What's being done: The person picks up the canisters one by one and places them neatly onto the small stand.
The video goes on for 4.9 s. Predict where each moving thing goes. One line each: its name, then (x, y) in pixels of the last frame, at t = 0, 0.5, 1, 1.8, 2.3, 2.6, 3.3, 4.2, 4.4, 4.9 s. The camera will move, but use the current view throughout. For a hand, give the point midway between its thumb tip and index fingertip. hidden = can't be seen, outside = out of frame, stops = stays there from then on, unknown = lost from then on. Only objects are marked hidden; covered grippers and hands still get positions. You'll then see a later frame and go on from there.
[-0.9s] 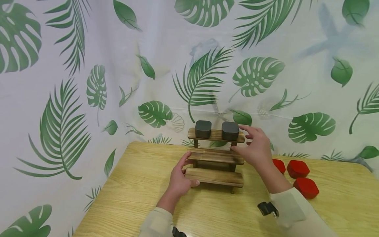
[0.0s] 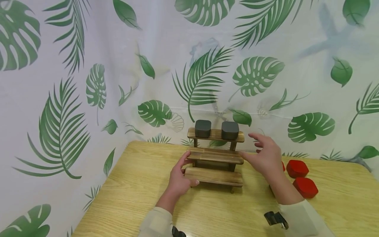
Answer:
right hand: (246, 141) (250, 146) (254, 151) (260, 159) (263, 163) (265, 165) (267, 172) (272, 180) stops

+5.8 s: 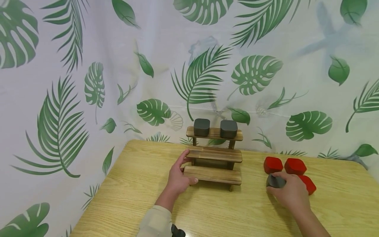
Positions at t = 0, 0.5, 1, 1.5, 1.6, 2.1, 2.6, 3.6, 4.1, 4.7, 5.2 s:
dark gray square canister: (275, 182) (274, 180) (272, 175) (270, 172) (269, 172) (265, 169) (261, 168) (253, 162) (249, 159) (239, 156) (234, 156)
right hand: (269, 177) (268, 175) (266, 171) (263, 167) (262, 167) (259, 164) (255, 162) (248, 156) (245, 153) (236, 151) (232, 151)

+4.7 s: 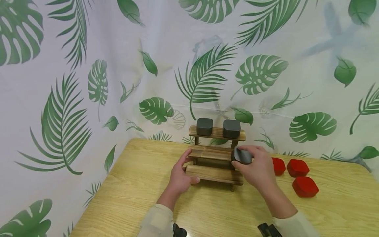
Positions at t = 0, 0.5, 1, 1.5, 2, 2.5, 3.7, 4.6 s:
dark gray square canister: (242, 157) (237, 156) (232, 155) (229, 154) (225, 153) (221, 152) (211, 150) (206, 148)
right hand: (238, 151) (234, 151) (230, 150) (226, 150) (222, 149) (219, 148) (210, 146) (205, 144)

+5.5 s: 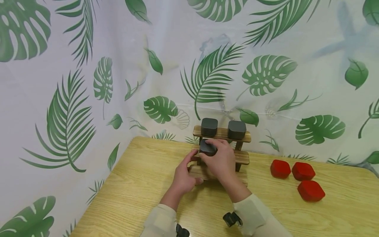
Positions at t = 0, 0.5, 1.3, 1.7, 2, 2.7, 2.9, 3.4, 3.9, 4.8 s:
right hand: (208, 145) (207, 145) (216, 150) (219, 151) (222, 152) (229, 153) (231, 153) (237, 152) (242, 151) (255, 151)

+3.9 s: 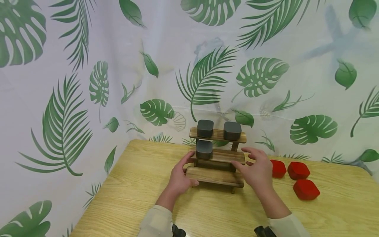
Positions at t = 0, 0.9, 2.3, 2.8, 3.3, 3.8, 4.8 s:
right hand: (238, 152) (251, 152) (268, 157) (267, 157) (267, 158) (268, 159) (268, 162)

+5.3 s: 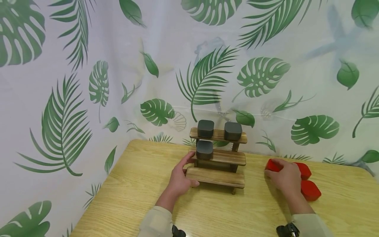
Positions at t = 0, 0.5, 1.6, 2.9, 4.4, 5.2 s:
red canister: (274, 166) (273, 165) (267, 159) (256, 156) (238, 154) (234, 153)
right hand: (268, 162) (268, 159) (263, 153) (252, 151) (236, 150) (232, 150)

